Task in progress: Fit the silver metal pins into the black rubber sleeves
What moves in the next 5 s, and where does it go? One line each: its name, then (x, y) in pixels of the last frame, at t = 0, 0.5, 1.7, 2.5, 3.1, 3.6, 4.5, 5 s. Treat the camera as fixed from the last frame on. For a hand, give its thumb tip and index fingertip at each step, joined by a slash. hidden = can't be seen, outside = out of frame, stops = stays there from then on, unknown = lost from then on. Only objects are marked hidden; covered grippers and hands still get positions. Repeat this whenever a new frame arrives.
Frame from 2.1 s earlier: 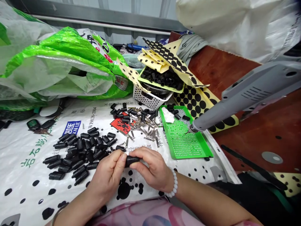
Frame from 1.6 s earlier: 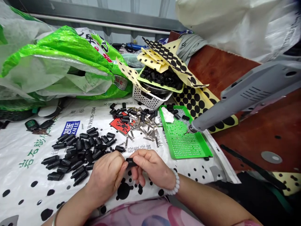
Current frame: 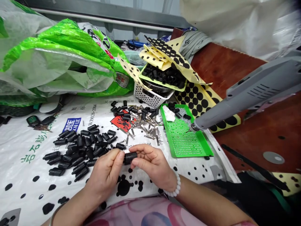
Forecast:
black rubber sleeve: (130, 158) (130, 159) (136, 140) stops
black rubber sleeve: hidden hidden hidden hidden hidden (113, 134) (119, 146) (117, 151)
left hand: (122, 154)/(119, 168) (122, 154)/(121, 168) (100, 149)/(97, 151) (107, 135)/(108, 133) (104, 139)/(105, 137) (111, 143)/(112, 144) (112, 150)/(114, 147) (109, 148)/(108, 160)
right hand: (132, 162)/(129, 151) (131, 164)/(129, 156) (138, 129)/(138, 128) (126, 116)/(125, 115) (123, 120)/(122, 122) (111, 134)/(112, 128) (120, 151)/(118, 142) (121, 157)/(113, 148)

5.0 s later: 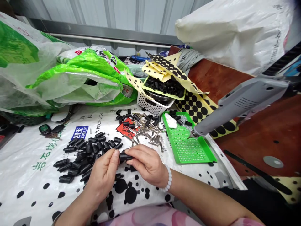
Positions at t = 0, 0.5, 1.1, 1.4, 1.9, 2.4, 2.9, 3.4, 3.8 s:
black rubber sleeve: (125, 157) (127, 156) (127, 157) (129, 158) (130, 160) (131, 158) (140, 153) (148, 172) (143, 168)
left hand: (118, 154)/(117, 166) (118, 155)/(118, 166) (121, 152)/(118, 167) (121, 154)/(118, 167) (122, 155)/(120, 168) (125, 154)/(122, 168) (124, 155)/(123, 159) (125, 159)/(122, 161) (121, 161)/(118, 162)
right hand: (130, 162)/(123, 154) (129, 162)/(125, 155) (135, 162)/(128, 155) (133, 162)/(128, 154) (132, 164)/(128, 157) (132, 162)/(128, 156) (142, 158)/(139, 150) (153, 175)/(148, 169) (151, 171)/(146, 166)

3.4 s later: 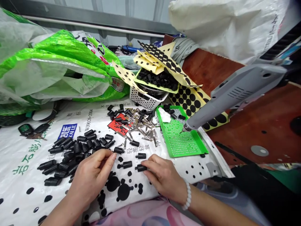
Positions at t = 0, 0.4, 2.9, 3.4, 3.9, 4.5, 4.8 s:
black rubber sleeve: (141, 168) (136, 164) stops
black rubber sleeve: hidden hidden hidden hidden hidden (124, 123) (130, 131)
right hand: (146, 171)/(141, 165) (143, 167)/(139, 162) (139, 113)/(137, 113) (131, 115)/(132, 112) unknown

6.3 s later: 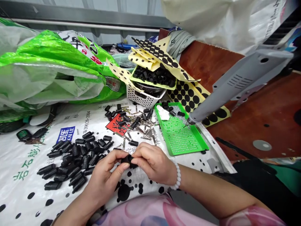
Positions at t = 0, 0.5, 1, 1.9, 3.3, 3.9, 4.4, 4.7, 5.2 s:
black rubber sleeve: hidden hidden hidden hidden hidden (135, 128) (135, 134) (134, 136) (129, 144)
silver metal pin: hidden hidden hidden hidden (147, 119) (143, 128) (141, 133) hidden hidden
left hand: (126, 163)/(128, 158) (126, 164)/(128, 160) (126, 165)/(128, 161) (80, 173)/(81, 165) (131, 118)/(131, 120) (134, 125)/(134, 126) (132, 135)/(132, 132) (132, 137)/(130, 135) (128, 148)/(126, 141)
right hand: (134, 160)/(133, 162) (133, 160)/(135, 163) (132, 160)/(135, 162) (118, 115)/(119, 117) (150, 120)/(149, 118) (149, 131)/(145, 130) (142, 134)/(141, 133) (141, 137)/(139, 139) (135, 145)/(138, 147)

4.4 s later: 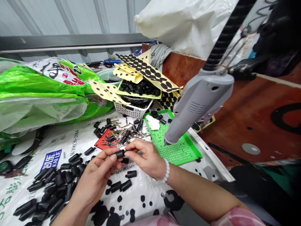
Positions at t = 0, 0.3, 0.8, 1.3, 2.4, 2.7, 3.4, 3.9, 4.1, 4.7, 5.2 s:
black rubber sleeve: (119, 154) (118, 155) (115, 165) (114, 169) (112, 177) (111, 176) (110, 171) (112, 173) (111, 174) (110, 178) (109, 179)
silver metal pin: (126, 151) hidden hidden hidden hidden hidden (118, 167) hidden hidden hidden hidden
left hand: (116, 155)/(118, 151) (116, 158)/(116, 154) (113, 171)/(111, 162) (112, 169)/(111, 169) (108, 188)/(109, 176) (109, 184)/(108, 173) (105, 174)/(110, 169) (109, 175)/(112, 172) (109, 178)/(111, 173) (108, 181)/(110, 175) (107, 191)/(106, 177)
right hand: (126, 153)/(125, 152) (125, 156)/(125, 158) (121, 166)/(124, 168) (120, 173)/(121, 174) (116, 173)/(122, 176) (118, 173)/(123, 177) (120, 167)/(120, 167) (120, 174)/(118, 173) (119, 176)/(119, 175) (119, 179)/(119, 179) (114, 179)/(120, 178)

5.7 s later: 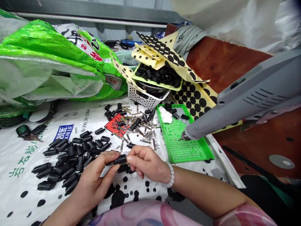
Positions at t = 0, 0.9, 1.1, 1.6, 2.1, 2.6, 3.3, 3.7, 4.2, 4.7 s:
black rubber sleeve: (120, 159) (129, 152) (131, 154) (128, 151) (127, 153) (127, 153) (125, 157) stops
left hand: (117, 169)/(116, 157) (124, 159)/(122, 146) (126, 158)/(130, 151) (119, 156)/(118, 154) (117, 156)/(118, 155) (116, 157)/(119, 156) (120, 154)/(118, 159) (120, 156)/(118, 161) (117, 160)/(118, 161) (119, 160)/(121, 157)
right hand: (126, 158)/(130, 162) (130, 159)/(129, 152) (130, 159)/(130, 156) (132, 155)/(128, 150) (130, 155)/(126, 151) (129, 156)/(126, 151) (133, 160)/(126, 156) (130, 162)/(125, 156) (127, 159)/(125, 154) (127, 151)/(130, 161)

